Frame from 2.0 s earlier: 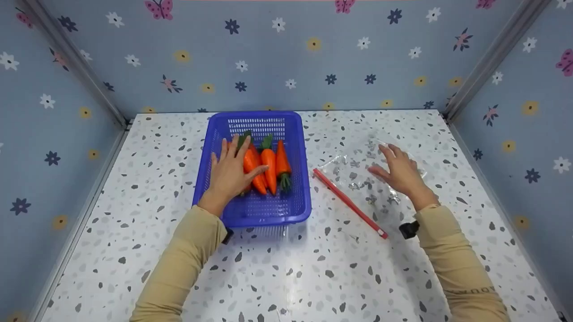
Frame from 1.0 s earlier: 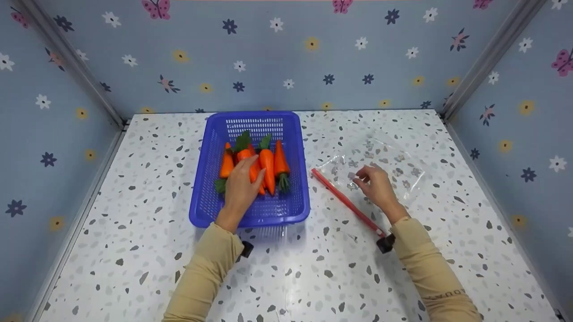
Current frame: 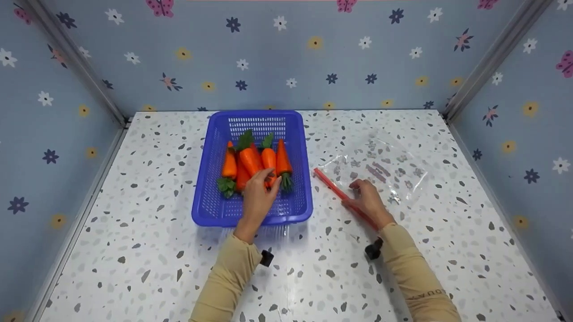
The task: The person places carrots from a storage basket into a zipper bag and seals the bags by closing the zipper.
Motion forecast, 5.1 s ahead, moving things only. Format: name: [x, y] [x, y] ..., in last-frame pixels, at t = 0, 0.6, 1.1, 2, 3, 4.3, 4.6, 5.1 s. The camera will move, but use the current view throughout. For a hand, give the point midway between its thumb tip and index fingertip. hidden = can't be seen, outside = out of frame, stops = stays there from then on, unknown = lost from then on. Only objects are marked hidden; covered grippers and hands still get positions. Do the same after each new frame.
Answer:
clear zipper bag with red seal: [372, 177] [372, 177] [373, 179] [362, 185] [350, 182] [345, 186] stops
left hand: [272, 169] [280, 173] [288, 175] [309, 175] [319, 183] [303, 182] [312, 183] [303, 172]
right hand: [339, 190] [340, 190] [344, 188] [339, 184] [336, 177] [351, 173] stops

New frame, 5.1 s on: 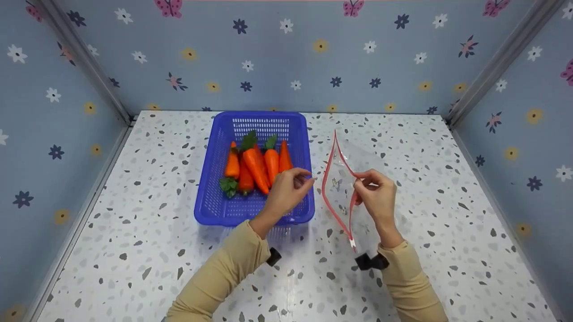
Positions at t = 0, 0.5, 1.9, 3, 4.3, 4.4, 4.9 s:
thick orange carrot with broad green leaves: [255, 166] [255, 166] [255, 166] [258, 165] [264, 146] [267, 146] [280, 150]
left hand: [306, 173] [281, 150] [246, 149] [249, 158] [260, 141] [263, 140] [275, 142]

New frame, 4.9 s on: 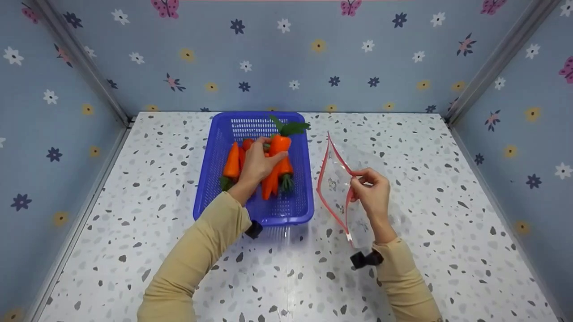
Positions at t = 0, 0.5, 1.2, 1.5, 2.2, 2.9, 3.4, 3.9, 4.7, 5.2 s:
thick orange carrot with broad green leaves: [278, 150] [289, 157] [310, 170] [316, 176] [312, 181] [321, 184] [328, 184] [351, 198] stops
left hand: [273, 142] [286, 149] [311, 163] [318, 168] [314, 175] [320, 179] [318, 165] [296, 157] [252, 161] [246, 174]
right hand: [346, 173] [344, 171] [341, 171] [339, 171] [343, 164] stops

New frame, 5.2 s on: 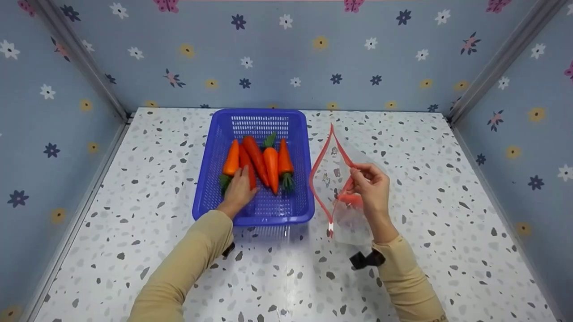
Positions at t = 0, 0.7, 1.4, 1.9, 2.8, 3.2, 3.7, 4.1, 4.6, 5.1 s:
long red-orange carrot without leaves: [247, 167] [247, 167] [245, 169] [245, 169] [248, 167] [262, 167] [285, 173] [304, 183] [317, 188] [317, 183]
left hand: [246, 173] [250, 179] [247, 184] [245, 179] [242, 172] [254, 174] [273, 185] [286, 198] [298, 199] [302, 183]

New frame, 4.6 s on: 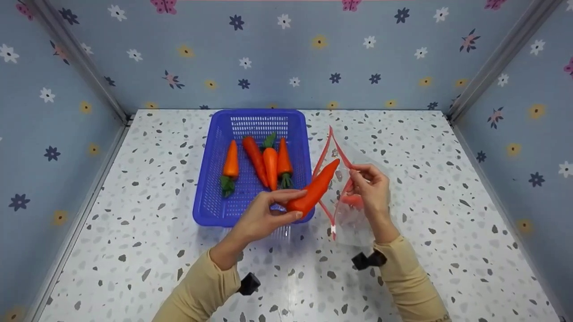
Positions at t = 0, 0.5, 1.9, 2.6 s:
long red-orange carrot without leaves: [313, 191] [315, 185] [365, 213] [365, 216]
left hand: [297, 199] [302, 183] [283, 147] [261, 139]
right hand: [343, 165] [344, 165] [355, 154] [355, 156]

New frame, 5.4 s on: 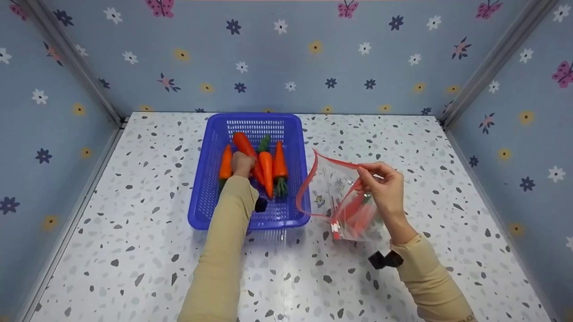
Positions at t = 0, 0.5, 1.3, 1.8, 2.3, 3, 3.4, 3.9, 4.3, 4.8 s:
long red-orange carrot without leaves: [249, 156] [254, 142] [274, 153] [283, 177] [297, 202] [318, 207] [325, 221] stops
left hand: [245, 154] [248, 143] [268, 152] [279, 175] [290, 199] [309, 201] [319, 196] [314, 197] [308, 183] [287, 166]

